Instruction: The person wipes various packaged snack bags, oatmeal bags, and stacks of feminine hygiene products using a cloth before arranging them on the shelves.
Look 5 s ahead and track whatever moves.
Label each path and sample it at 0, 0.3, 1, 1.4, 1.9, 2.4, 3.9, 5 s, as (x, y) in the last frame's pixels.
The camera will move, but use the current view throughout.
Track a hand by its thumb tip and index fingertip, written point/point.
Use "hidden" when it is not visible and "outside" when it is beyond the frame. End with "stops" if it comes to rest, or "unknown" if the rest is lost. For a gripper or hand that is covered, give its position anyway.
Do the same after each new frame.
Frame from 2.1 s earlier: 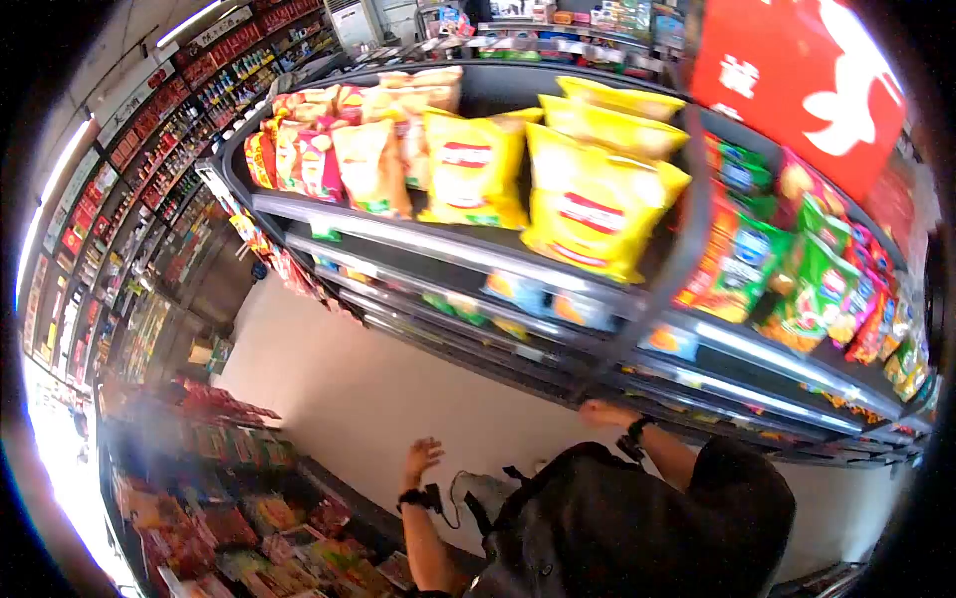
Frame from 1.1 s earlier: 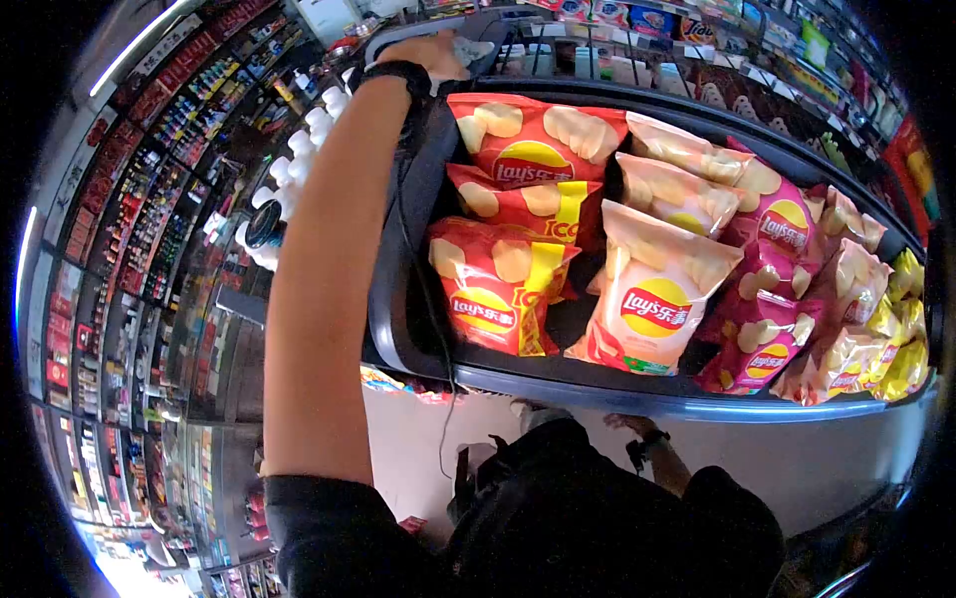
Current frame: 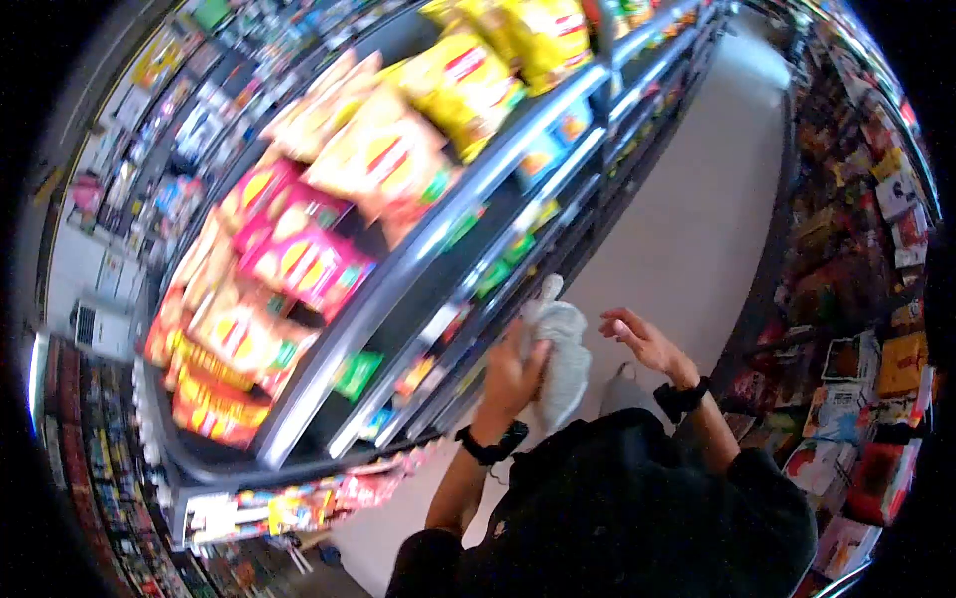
grey cleaning cloth: (557, 356) (715, 194) (726, 61) (764, 51) (745, 19) (786, 36) outside outside
left hand: (547, 338)/(538, 317) (717, 233)/(712, 198) (723, 50)/(725, 54) (769, 47)/(768, 42) (743, 10)/(747, 14) outside unknown
right hand: (617, 328)/(609, 323) (725, 209)/(719, 194) (733, 62)/(717, 68) (772, 58)/(762, 57) (750, 22)/(747, 26) (795, 37)/(789, 34) outside outside

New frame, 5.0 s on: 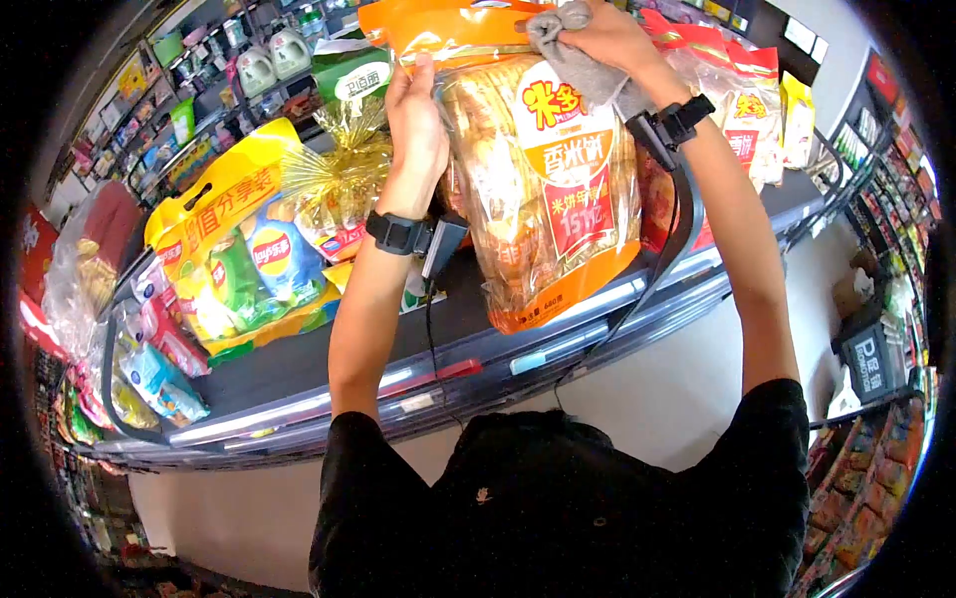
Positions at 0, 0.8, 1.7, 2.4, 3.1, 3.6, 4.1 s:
grey cleaning cloth: (580, 57) (626, 67) (603, 27) (585, 23) (584, 2) (570, 15) (576, 26)
orange rice cracker bag: (535, 172) (465, 167) (463, 183) (473, 176) (485, 165) (498, 174) (501, 178)
left hand: (423, 51)/(433, 43) (323, 78)/(337, 65) (305, 102)/(315, 83) (467, 36)/(464, 22) outside outside outside
right hand: (555, 29)/outside (617, 28)/(638, 14) (577, 28)/outside (584, 16)/outside outside outside (575, 3)/outside

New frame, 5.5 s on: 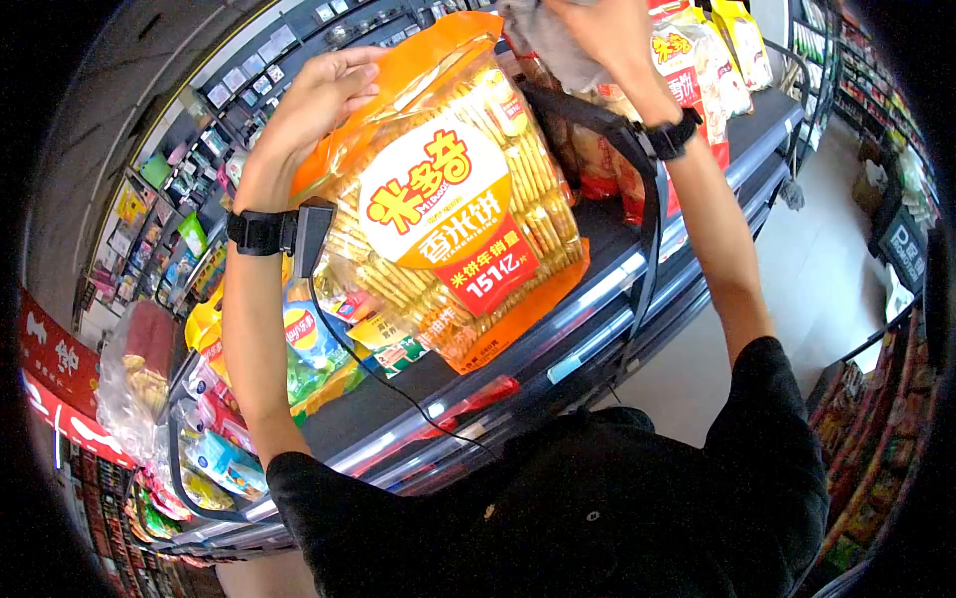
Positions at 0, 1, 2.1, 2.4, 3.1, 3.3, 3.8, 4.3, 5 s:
grey cleaning cloth: (550, 37) (469, 199) (566, 287) (563, 250) (446, 214) (474, 207) (468, 63) (485, 132) (520, 92)
orange rice cracker bag: (445, 202) (434, 218) (323, 306) (310, 322) (335, 322) stops
orange rice cracker bag: (460, 198) (460, 198) (460, 198) (460, 198) (450, 155) (450, 156) (456, 169) (450, 182) (468, 160)
left hand: (380, 63)/(395, 53) (350, 129)/(342, 110) (174, 201)/(171, 174) (196, 255)/(192, 245) (336, 96)/(326, 88) (340, 91)/(334, 84) (341, 86)/(344, 80) (454, 58)/(424, 63) (460, 8)/(458, 17)
right hand: outside (462, 189)/(457, 152) (572, 289)/(558, 255) (555, 235)/(553, 201) (451, 219)/(440, 191) (470, 199)/(459, 171) (462, 52)/(472, 23) (478, 117)/(486, 86) (510, 71)/(525, 46)

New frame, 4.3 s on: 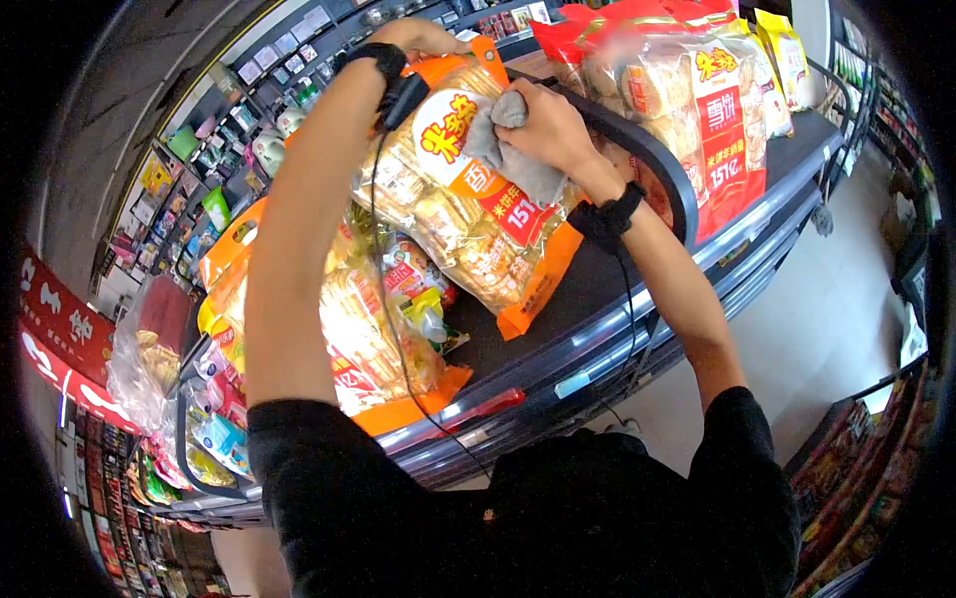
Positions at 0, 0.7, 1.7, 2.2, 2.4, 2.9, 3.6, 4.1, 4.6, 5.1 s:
grey cleaning cloth: (508, 141) (547, 100) (509, 23) (508, 8) outside (533, 27) (467, 53) (477, 240) (512, 176) (561, 247)
orange rice cracker bag: (471, 187) (490, 166) (486, 170) (479, 175) (480, 166) (493, 162) (483, 169) (475, 144) (472, 156) (482, 161)
left hand: (479, 57)/(448, 60) (486, 3)/(485, 13) outside outside outside outside/(493, 1) outside/(451, 8) (424, 29)/(429, 32) (467, 100)/(465, 50) (452, 86)/(442, 71)
right hand: (500, 124)/(511, 90) (537, 76)/(555, 49) outside outside outside (549, 7)/outside (463, 27)/outside (468, 235)/(460, 202) (507, 184)/(516, 145) (568, 241)/(572, 209)

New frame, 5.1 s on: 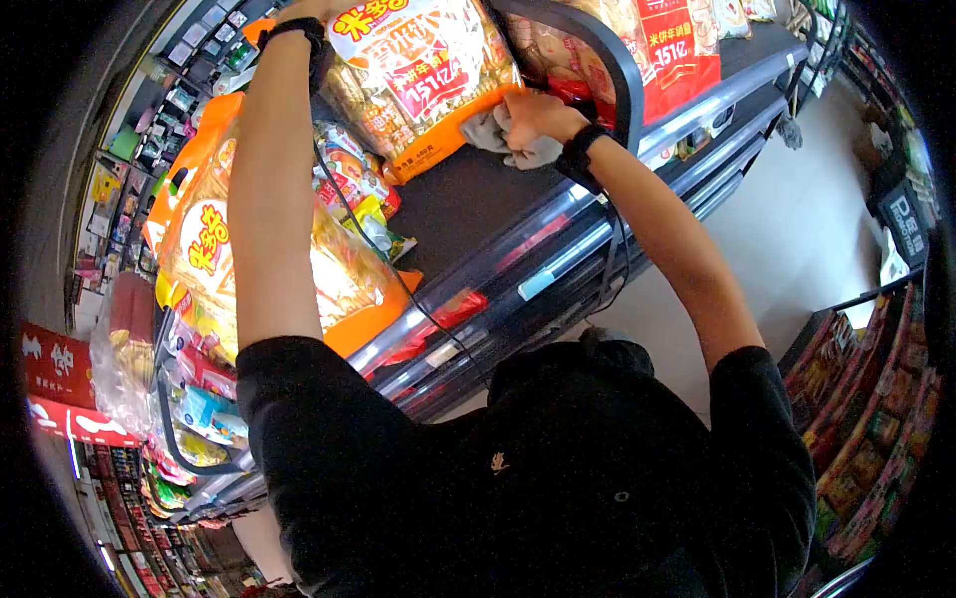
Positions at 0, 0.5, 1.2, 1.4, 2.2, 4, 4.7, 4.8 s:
grey cleaning cloth: (505, 136) (517, 151) (442, 222) (390, 291) (545, 128) hidden (798, 76) (807, 58)
orange rice cracker bag: (299, 251) (299, 251) (270, 261) (261, 256) (442, 63) (420, 48) stops
left hand: outside outside (241, 341)/(246, 337) (257, 329)/(259, 321) (441, 163)/(377, 159) unknown
right hand: (512, 129)/(513, 98) (530, 157)/(529, 115) (448, 221)/(414, 163) (397, 286)/(348, 232) (536, 137)/(559, 65) unknown

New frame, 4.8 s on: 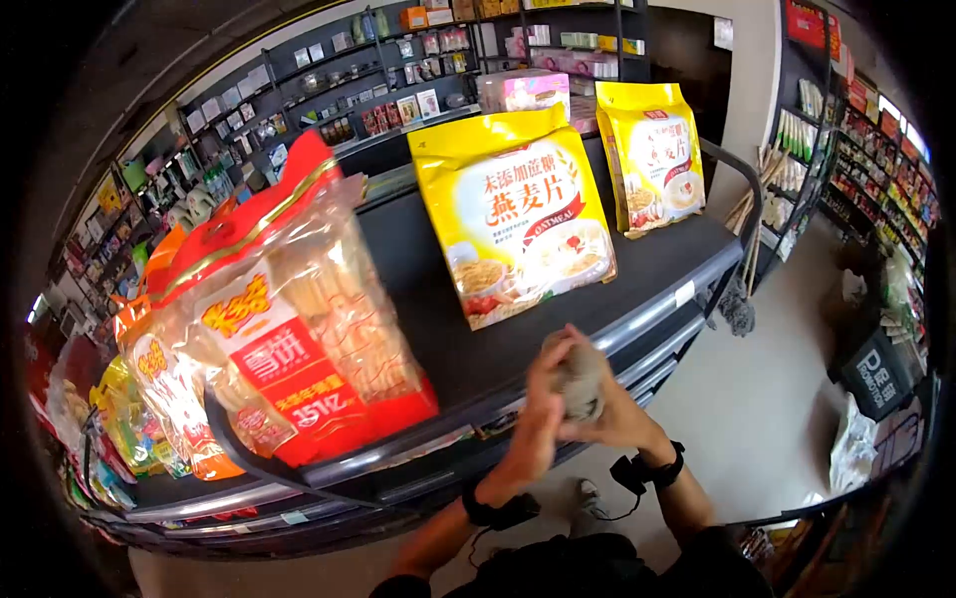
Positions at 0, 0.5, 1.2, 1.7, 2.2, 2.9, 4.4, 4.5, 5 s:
grey cleaning cloth: (577, 380) (603, 142) (518, 107) (533, 134) (539, 146) (585, 128) (467, 243) (475, 260) (459, 191)
yellow oatmeal bag: (517, 214) (501, 227) (520, 232) (519, 230) (532, 207) (510, 194) stops
left hand: (550, 386)/(546, 340) (413, 146)/(401, 158) (429, 147)/(437, 152) (437, 148)/(440, 147) (439, 133)/(443, 126) (423, 124)/(428, 124) (403, 215)/(432, 209) (412, 211)/(436, 210) (424, 220)/(432, 210)
right hand: (562, 432)/(579, 327) (597, 169)/(600, 115) (521, 124)/(517, 89) (536, 145)/(529, 115) (548, 155)/(534, 120) (579, 145)/(586, 108) (475, 241)/(451, 229) (488, 258)/(463, 248) (472, 203)/(444, 184)

